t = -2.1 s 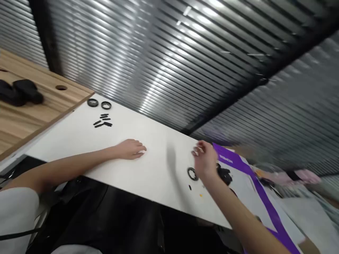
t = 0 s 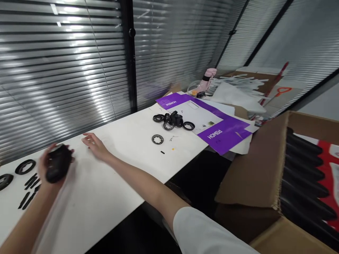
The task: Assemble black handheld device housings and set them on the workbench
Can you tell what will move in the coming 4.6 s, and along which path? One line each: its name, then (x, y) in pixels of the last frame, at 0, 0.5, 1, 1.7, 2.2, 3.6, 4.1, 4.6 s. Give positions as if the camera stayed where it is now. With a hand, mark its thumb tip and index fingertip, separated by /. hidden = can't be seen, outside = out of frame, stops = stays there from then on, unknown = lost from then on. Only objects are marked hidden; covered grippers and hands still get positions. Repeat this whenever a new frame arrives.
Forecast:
black handheld device housing: hidden (86, 164) (85, 168) (80, 168) (81, 168) (82, 166) (81, 165) (85, 162)
thin gray flat ring: (157, 139) (157, 139) (157, 139) (155, 131) (144, 122) stops
black round end cap: hidden hidden hidden hidden hidden (169, 126) (130, 126) (86, 146)
right hand: (81, 138)/(80, 136) (78, 145)/(76, 145) (90, 147)/(89, 142) (154, 132)/(153, 134) (142, 116)/(144, 116) (170, 131)/(162, 128) (128, 131)/(126, 123) (83, 144)/(84, 144)

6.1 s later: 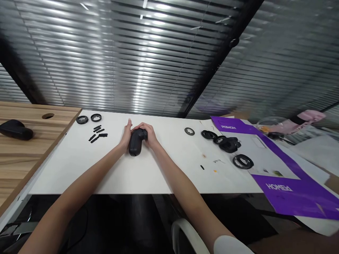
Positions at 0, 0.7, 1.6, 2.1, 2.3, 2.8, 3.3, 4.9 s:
black handheld device housing: (136, 142) (141, 135) (142, 135) (143, 137) (144, 137) (144, 139) (145, 139) (140, 135)
black round end cap: (145, 134) (153, 130) (153, 132) (153, 133) (154, 133) (153, 133) (153, 133) (151, 128)
left hand: (130, 119)/(135, 125) (145, 130)/(143, 126) (147, 135)/(145, 123) (149, 136)/(148, 126) (149, 136)/(147, 126) (150, 135)/(145, 127) (151, 136)/(147, 126) (142, 127)/(139, 121)
right hand: (139, 125)/(136, 130) (151, 122)/(146, 122) (150, 125)/(145, 123) (148, 122)/(143, 125) (150, 125)/(149, 126) (153, 126)/(150, 128) (151, 126)/(148, 127) (152, 119)/(148, 127)

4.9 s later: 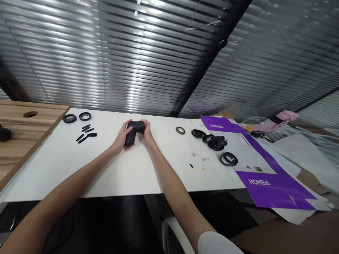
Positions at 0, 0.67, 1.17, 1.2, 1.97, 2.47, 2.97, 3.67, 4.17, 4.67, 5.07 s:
black handheld device housing: (131, 133) (132, 135) (131, 135) (130, 135) (122, 129) (123, 131) (126, 133) (127, 135) (124, 134) (113, 122) (111, 121)
black round end cap: (142, 127) (142, 128) (141, 129) (141, 129) (132, 124) (134, 127) (135, 128) (135, 128) (132, 128) (122, 114) (119, 113)
left hand: (133, 126)/(131, 120) (136, 128)/(134, 123) (136, 129)/(134, 124) (135, 128)/(134, 123) (123, 119)/(127, 119) (125, 119)/(131, 123) (128, 121)/(132, 121) (127, 124)/(131, 123) (126, 122)/(131, 127) (108, 111)/(117, 118) (106, 110)/(116, 117)

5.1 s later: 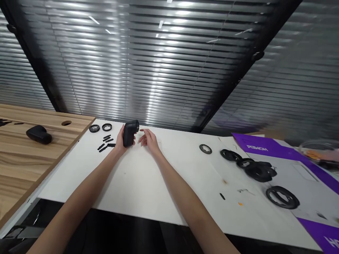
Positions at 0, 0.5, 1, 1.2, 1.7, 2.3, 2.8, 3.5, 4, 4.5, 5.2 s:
black handheld device housing: (129, 133) (136, 136) (135, 136) (133, 135) (131, 133) (135, 135) (136, 133) (150, 152) (150, 153) (151, 151) (142, 134)
black round end cap: (137, 126) (146, 132) (145, 131) (143, 129) (139, 126) (145, 129) (144, 127) hidden hidden hidden hidden
black curved handle cover: hidden hidden hidden hidden hidden hidden hidden hidden hidden (159, 141) (155, 136)
left hand: (125, 123)/(134, 129) (134, 125)/(137, 136) (133, 125)/(136, 133) (129, 124)/(136, 133) (126, 122)/(134, 130) (132, 124)/(136, 135) (138, 130)/(136, 131) (146, 151)/(154, 151) (144, 153)/(158, 149) (147, 151)/(156, 145) (149, 143)/(145, 135)
right hand: (144, 128)/(139, 132) (145, 129)/(145, 131) (142, 132)/(143, 126) (137, 137)/(142, 123) (138, 135)/(142, 122) (141, 132)/(143, 127) (144, 128)/(143, 128) (157, 122)/(147, 136) (160, 122)/(152, 138) (170, 125)/(163, 138) (162, 123)/(159, 135)

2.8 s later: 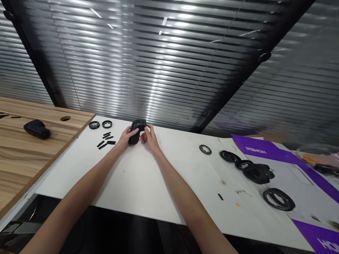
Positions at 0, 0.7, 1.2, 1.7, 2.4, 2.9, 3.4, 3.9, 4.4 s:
black handheld device housing: (136, 131) (150, 150) (150, 152) (151, 149) (142, 133) stops
black curved handle cover: hidden hidden hidden (159, 140) (155, 135) (156, 136) (155, 136) (153, 135) (152, 135)
left hand: (139, 128)/(136, 129) (146, 150)/(154, 149) (144, 151)/(158, 147) (147, 149)/(156, 143) (150, 141)/(145, 133) (148, 139)/(143, 136) (149, 139)/(143, 137) (149, 140)/(145, 134) (148, 139)/(145, 133)
right hand: (145, 126)/(143, 126) (158, 121)/(148, 134) (161, 121)/(153, 137) (171, 124)/(163, 137) (163, 122)/(159, 134) (159, 123)/(157, 130) (157, 123)/(156, 130) (153, 123)/(153, 130) (153, 123)/(150, 130)

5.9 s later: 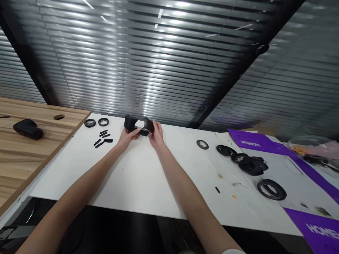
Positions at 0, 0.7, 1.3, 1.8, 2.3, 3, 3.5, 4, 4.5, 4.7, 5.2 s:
black curved handle cover: (149, 126) (149, 123) (145, 126) (141, 126) (141, 126) (141, 127) (139, 128) (140, 128) stops
left hand: (142, 128)/(136, 128) (136, 123)/(131, 123) (135, 122)/(131, 123) (135, 123)/(131, 124) (135, 123)/(131, 124) (135, 123)/(131, 123) (136, 124)/(132, 124) (137, 125)/(133, 125) (139, 127)/(135, 127) stops
right hand: (152, 119)/(154, 125) (147, 124)/(151, 121) (147, 127)/(149, 123) (146, 129)/(145, 123) (145, 130)/(144, 123) (146, 132)/(144, 124) (145, 130)/(141, 126) (143, 127)/(141, 123) stops

